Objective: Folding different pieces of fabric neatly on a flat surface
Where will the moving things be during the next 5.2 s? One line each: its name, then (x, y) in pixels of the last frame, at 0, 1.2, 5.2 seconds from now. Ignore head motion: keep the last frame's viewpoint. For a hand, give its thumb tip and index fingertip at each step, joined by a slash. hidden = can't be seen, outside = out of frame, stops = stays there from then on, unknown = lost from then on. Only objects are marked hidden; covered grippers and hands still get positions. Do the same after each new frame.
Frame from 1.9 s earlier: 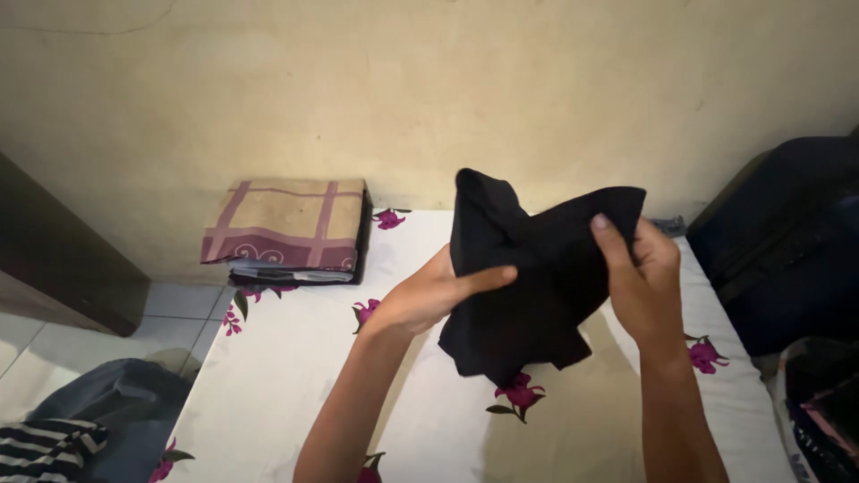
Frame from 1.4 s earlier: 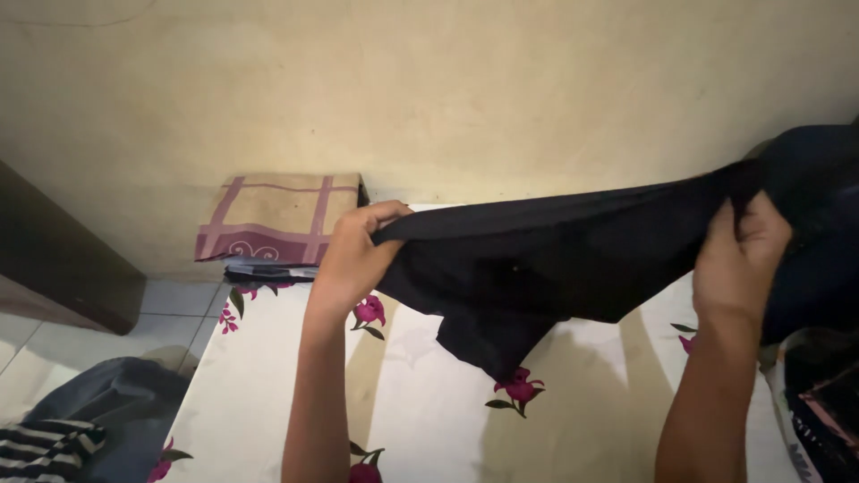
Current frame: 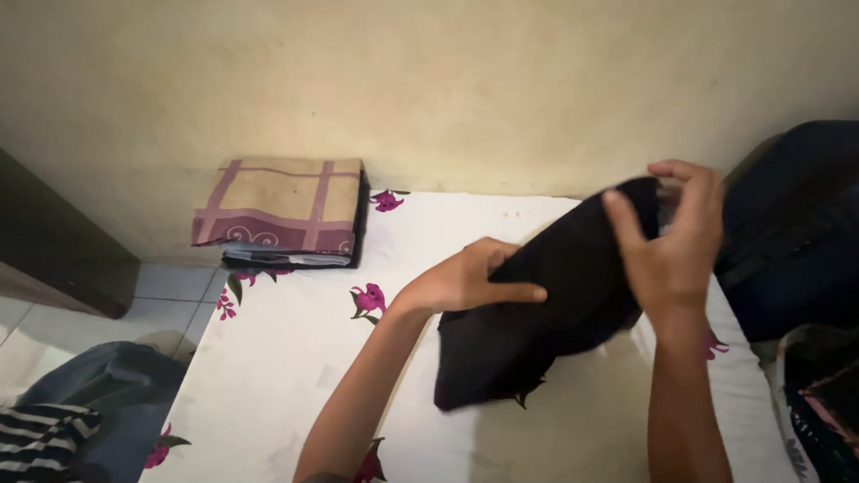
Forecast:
black cloth: (557, 295) (516, 321) (517, 425)
left hand: (545, 295)/(507, 289) (516, 204)/(531, 263) (248, 437)/(244, 438)
right hand: (619, 192)/(652, 180) (522, 270)/(535, 217) outside

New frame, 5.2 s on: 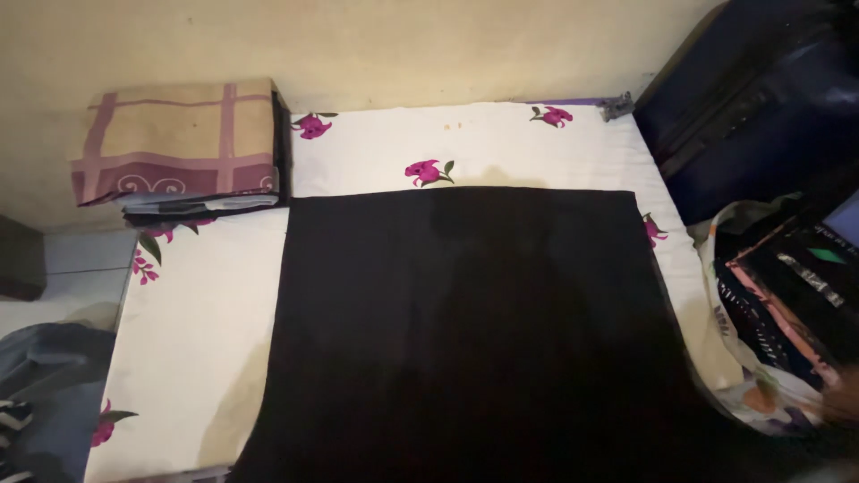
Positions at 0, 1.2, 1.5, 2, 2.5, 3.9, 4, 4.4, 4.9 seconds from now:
black cloth: (476, 342) (477, 285) (467, 286) (477, 326) (480, 340) (475, 253) stops
left hand: (191, 409)/(187, 412) (302, 234)/(273, 225) (294, 273)/(269, 235) (256, 435)/(274, 430) (278, 480)/(288, 439) (303, 211)/(290, 218) (294, 207)/(284, 209) (299, 212)/(287, 220) (316, 226)/(288, 205)
right hand: (819, 338)/(818, 308) (635, 228)/(651, 214) (637, 248)/(656, 208) (719, 364)/(696, 362) (706, 430)/(680, 391) (636, 200)/(635, 208) (637, 193)/(642, 205) (630, 196)/(641, 208) (608, 205)/(625, 201)

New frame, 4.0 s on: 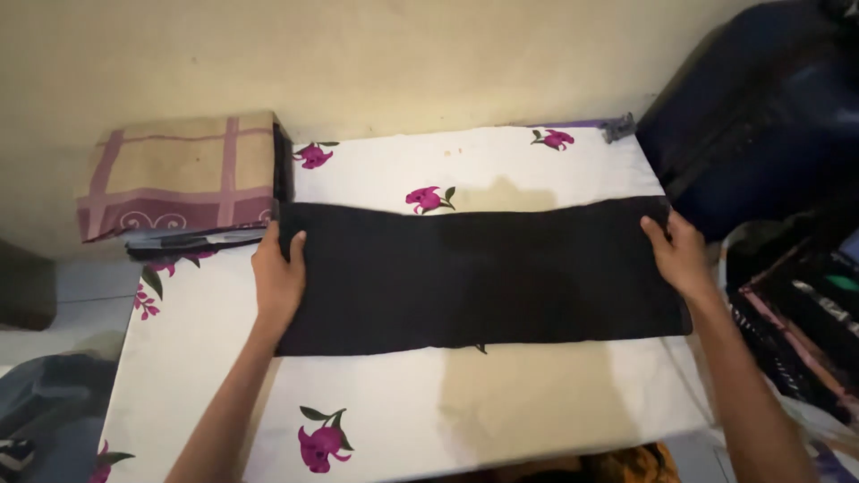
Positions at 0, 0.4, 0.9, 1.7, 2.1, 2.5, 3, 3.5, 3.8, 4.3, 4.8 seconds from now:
black cloth: (476, 279) (476, 274) (479, 274) (481, 229) (472, 243) (466, 324) (482, 326) (484, 329) (478, 302) (474, 297) (482, 295)
left hand: (299, 233)/(289, 235) (304, 238)/(292, 246) (321, 252)/(293, 231) (316, 182)/(309, 176) (238, 306)/(243, 298) (239, 433)/(242, 382) (288, 386)/(294, 349) (280, 373)/(289, 368) (299, 286)/(288, 290) (293, 269)/(281, 267) (384, 358)/(369, 308)
right hand: (644, 219)/(649, 231) (637, 221)/(649, 234) (615, 231)/(633, 226) (621, 174)/(636, 169) (717, 262)/(718, 238) (750, 419)/(707, 404) (697, 358)/(680, 329) (684, 355)/(673, 339) (646, 286)/(647, 268) (635, 263)/(645, 250) (503, 343)/(503, 291)

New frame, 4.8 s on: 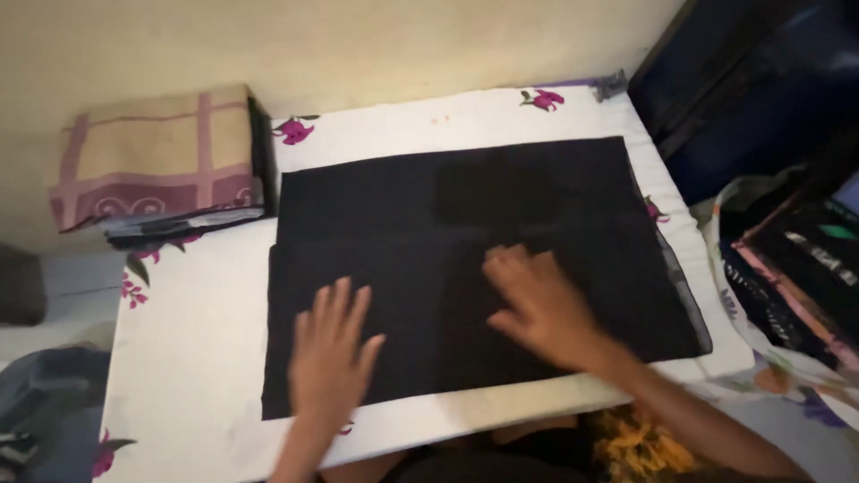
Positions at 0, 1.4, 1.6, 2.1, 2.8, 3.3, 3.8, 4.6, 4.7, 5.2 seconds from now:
black cloth: (470, 268) (466, 208) (479, 204) (471, 199) (469, 190) (447, 190) (453, 304) stops
left hand: (377, 337)/(358, 289) (282, 185)/(269, 171) (295, 182)/(282, 175) (280, 171)/(273, 149) (313, 173)/(300, 141) (288, 255)/(333, 207) (242, 413)/(303, 357) (245, 293)/(235, 294) (225, 293)/(215, 298) (238, 283)/(232, 288)
right hand: (492, 315)/(490, 263) (637, 133)/(630, 146) (632, 148)/(645, 137) (624, 131)/(634, 120) (617, 124)/(640, 107) (632, 208)/(581, 176) (691, 320)/(600, 277) (601, 202)/(599, 205) (601, 195)/(600, 199) (606, 195)/(600, 194)

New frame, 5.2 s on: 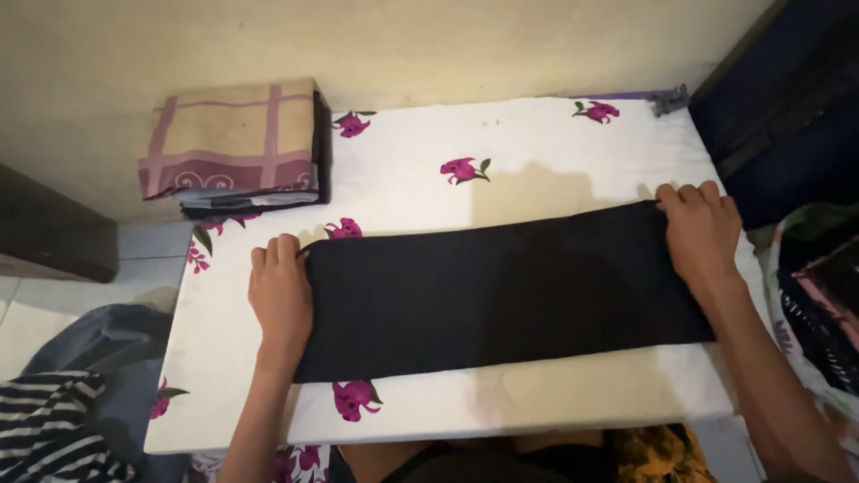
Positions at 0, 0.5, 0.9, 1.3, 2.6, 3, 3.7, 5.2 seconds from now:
left hand: (302, 253)/(296, 257) (427, 281)/(395, 231) (389, 299)/(375, 252) (371, 384)/(373, 324) (300, 261)/(290, 249) (295, 258)/(290, 256) (311, 303)/(281, 270) (299, 245)/(289, 255)
right hand: (671, 207)/(665, 205) (546, 257)/(549, 216) (599, 271)/(609, 221) (656, 334)/(658, 271) (685, 218)/(691, 215) (686, 219)/(693, 212) (671, 324)/(651, 283) (620, 268)/(607, 239)

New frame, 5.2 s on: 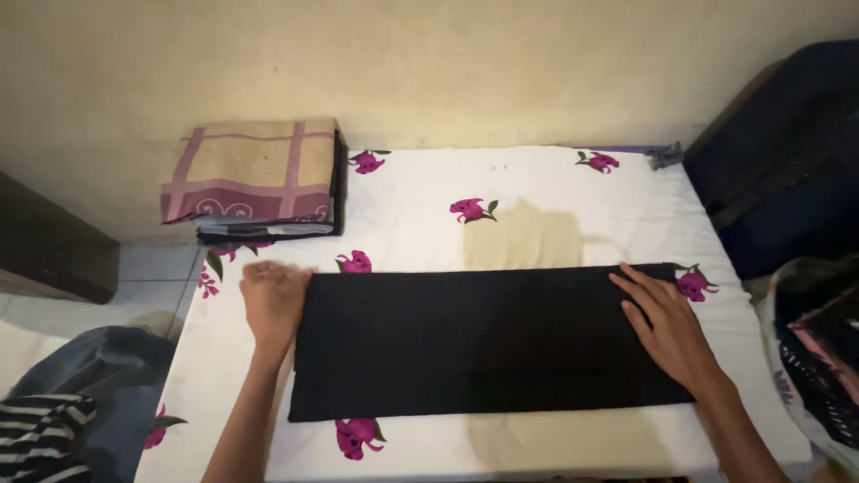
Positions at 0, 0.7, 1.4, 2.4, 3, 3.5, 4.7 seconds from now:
black cloth: (494, 341) (493, 339) (495, 333) (497, 334) (504, 339) (504, 339) (585, 331)
left hand: (309, 270)/(299, 280) (322, 279)/(294, 262) (379, 304)/(371, 261) (305, 368)/(316, 351) (429, 340)/(423, 282) (339, 338)/(321, 291) (567, 307)/(586, 258)
right hand: (625, 306)/(611, 277) (636, 260)/(644, 248) (583, 287)/(603, 249) (727, 356)/(691, 330) (562, 330)/(539, 289) (637, 314)/(648, 269) (569, 340)/(602, 274)

